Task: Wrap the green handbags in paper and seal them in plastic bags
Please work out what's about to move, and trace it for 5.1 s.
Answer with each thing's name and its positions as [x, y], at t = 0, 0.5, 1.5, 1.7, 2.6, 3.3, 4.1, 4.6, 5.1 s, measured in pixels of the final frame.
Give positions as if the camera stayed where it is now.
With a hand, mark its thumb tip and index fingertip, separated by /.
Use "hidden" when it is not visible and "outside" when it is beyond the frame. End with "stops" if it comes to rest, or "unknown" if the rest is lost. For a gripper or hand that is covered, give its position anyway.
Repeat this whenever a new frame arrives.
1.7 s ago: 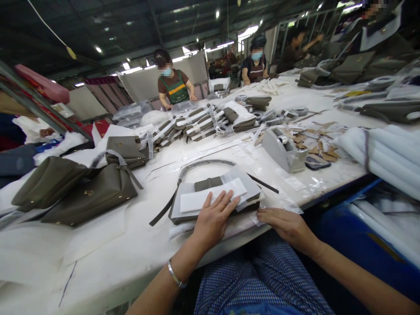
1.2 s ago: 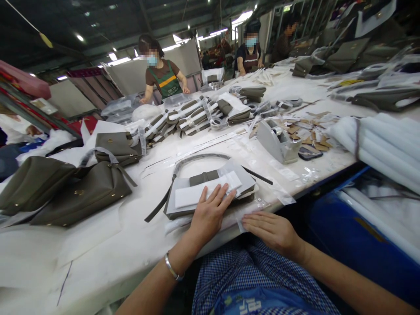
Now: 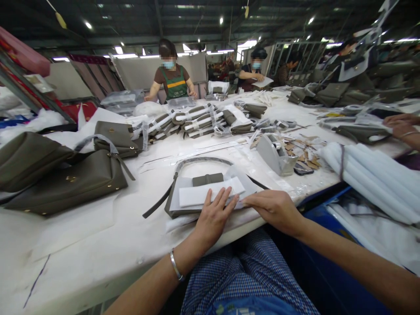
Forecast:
translucent wrapping strip: [240, 204] [234, 191] [236, 199] stops
piece of clear tape: hidden hidden hidden hidden [295, 172] [262, 194] [230, 192] stops
left hand: [226, 210]/[238, 197] [226, 209]/[234, 199] [215, 210]/[234, 194] [214, 211]/[233, 194] [214, 210]/[234, 195] [217, 210]/[233, 194] [221, 205]/[233, 193] [227, 205]/[235, 196] [224, 206]/[234, 197]
right hand: [251, 202]/[242, 203] [232, 184]/[232, 185] [285, 144]/[285, 150] [276, 145]/[279, 150] [296, 165]/[296, 170] [269, 196]/[266, 198] [234, 195]/[233, 191] [235, 192]/[233, 185] [228, 186]/[227, 177]

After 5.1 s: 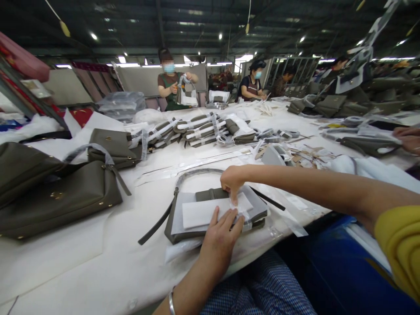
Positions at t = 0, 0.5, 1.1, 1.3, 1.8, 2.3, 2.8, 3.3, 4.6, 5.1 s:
olive green handbag with white padding: [214, 211] [214, 211] [214, 211] [214, 211] [214, 211] [218, 209] [220, 207] [215, 204] [205, 178] [221, 190]
translucent wrapping strip: [246, 220] [246, 220] [246, 220] [246, 220] [247, 217] [248, 213] [248, 211] [245, 203] [220, 167] [249, 183]
left hand: [233, 229]/[244, 217] [223, 233]/[246, 218] [223, 232]/[245, 216] [223, 232]/[244, 216] [228, 234]/[245, 214] [196, 242]/[208, 217] [195, 234]/[209, 220] [208, 239]/[206, 216] [189, 213]/[180, 197] [208, 217]/[210, 202]
right hand: [235, 204]/[234, 192] [259, 170]/[255, 169] [294, 157]/[290, 159] [318, 159]/[308, 159] [249, 233]/[239, 212] [252, 219]/[241, 207] [259, 226]/[244, 217] [241, 233]/[242, 227] [203, 239]/[197, 212] [215, 246]/[207, 235]

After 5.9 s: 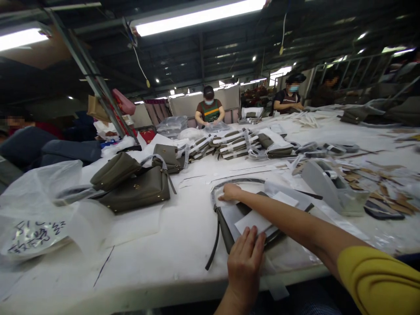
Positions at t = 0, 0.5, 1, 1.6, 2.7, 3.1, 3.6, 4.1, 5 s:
translucent wrapping strip: [277, 289] [216, 183] [239, 220] [250, 229] [253, 274] [262, 271] [261, 258] [254, 230] [253, 226]
left hand: [259, 247]/[264, 235] [257, 246]/[263, 234] [264, 251]/[258, 237] [263, 252]/[256, 232] [253, 246]/[255, 229] [251, 243]/[255, 227] [249, 245]/[256, 229] [250, 245]/[254, 238] [245, 242]/[253, 228]
right hand: [217, 198]/[223, 196] [215, 189]/[217, 188] [251, 227]/[243, 231] [262, 233]/[257, 235] [264, 273]/[254, 270] [284, 286]/[274, 285] [283, 259]/[274, 261] [255, 219]/[252, 223] [259, 206]/[258, 206]

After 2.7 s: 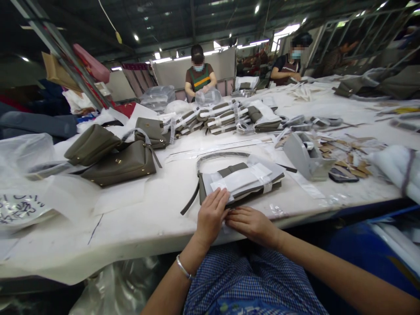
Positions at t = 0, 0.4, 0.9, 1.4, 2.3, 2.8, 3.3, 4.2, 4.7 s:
translucent wrapping strip: [226, 227] [234, 225] [233, 215] [229, 195] [229, 191] [228, 195] stops
piece of clear tape: hidden hidden hidden hidden hidden hidden [320, 141] [340, 187] [303, 198]
right hand: [233, 226]/[226, 224] [248, 233]/[240, 233] [247, 214]/[240, 215] [230, 185]/[228, 188] [236, 174]/[235, 174] [308, 146]/[313, 148] [331, 137]/[331, 142] [344, 179]/[343, 185] [308, 201]/[310, 198]

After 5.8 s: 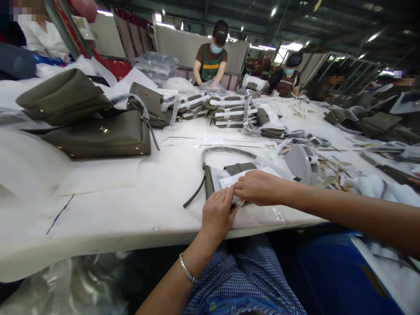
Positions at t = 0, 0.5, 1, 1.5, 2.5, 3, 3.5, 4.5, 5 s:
olive green handbag with white padding: [240, 182] [235, 182] [240, 184] [244, 184] [252, 179] [253, 179] [254, 179] hidden hidden
translucent wrapping strip: hidden [237, 198] [238, 197] [238, 198] [230, 179] hidden hidden hidden hidden
piece of clear tape: [236, 194] [236, 195] [233, 191] [230, 190] [224, 177] hidden hidden hidden hidden
coiled wrapped shoulder strap: hidden hidden hidden hidden hidden hidden hidden [372, 121] [310, 129]
left hand: [238, 205]/[235, 186] [237, 205]/[235, 189] [236, 205]/[238, 195] [234, 205]/[237, 196] [238, 203]/[240, 192] unknown
right hand: [242, 195]/[242, 196] [243, 187]/[244, 191] [234, 187]/[232, 187] [233, 186]/[229, 181] [225, 185]/[217, 170] [237, 192]/[224, 174] [256, 199]/[244, 188] [302, 161]/[288, 163] [299, 135]/[302, 136]

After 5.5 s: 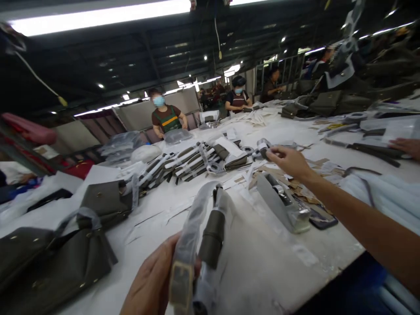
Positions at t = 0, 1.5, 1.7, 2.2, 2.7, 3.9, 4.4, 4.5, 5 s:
olive green handbag with white padding: hidden [198, 285] [197, 279] outside outside outside outside outside outside
coiled wrapped shoulder strap: [264, 150] [174, 255] [174, 263] [157, 290] [148, 302] outside [167, 296] [164, 298] outside
thin paper strip with brown tab: hidden [252, 185] [250, 187] [254, 191] [261, 186] [192, 265] [166, 240] [162, 242] [180, 265]
right hand: [266, 156]/[268, 155] [248, 183]/[250, 180] [246, 185]/[250, 181] [256, 191]/[257, 188] [270, 194]/[267, 193] [190, 260]/[187, 257] [182, 261]/[181, 254] [183, 261]/[182, 254] [187, 290]/[187, 274]

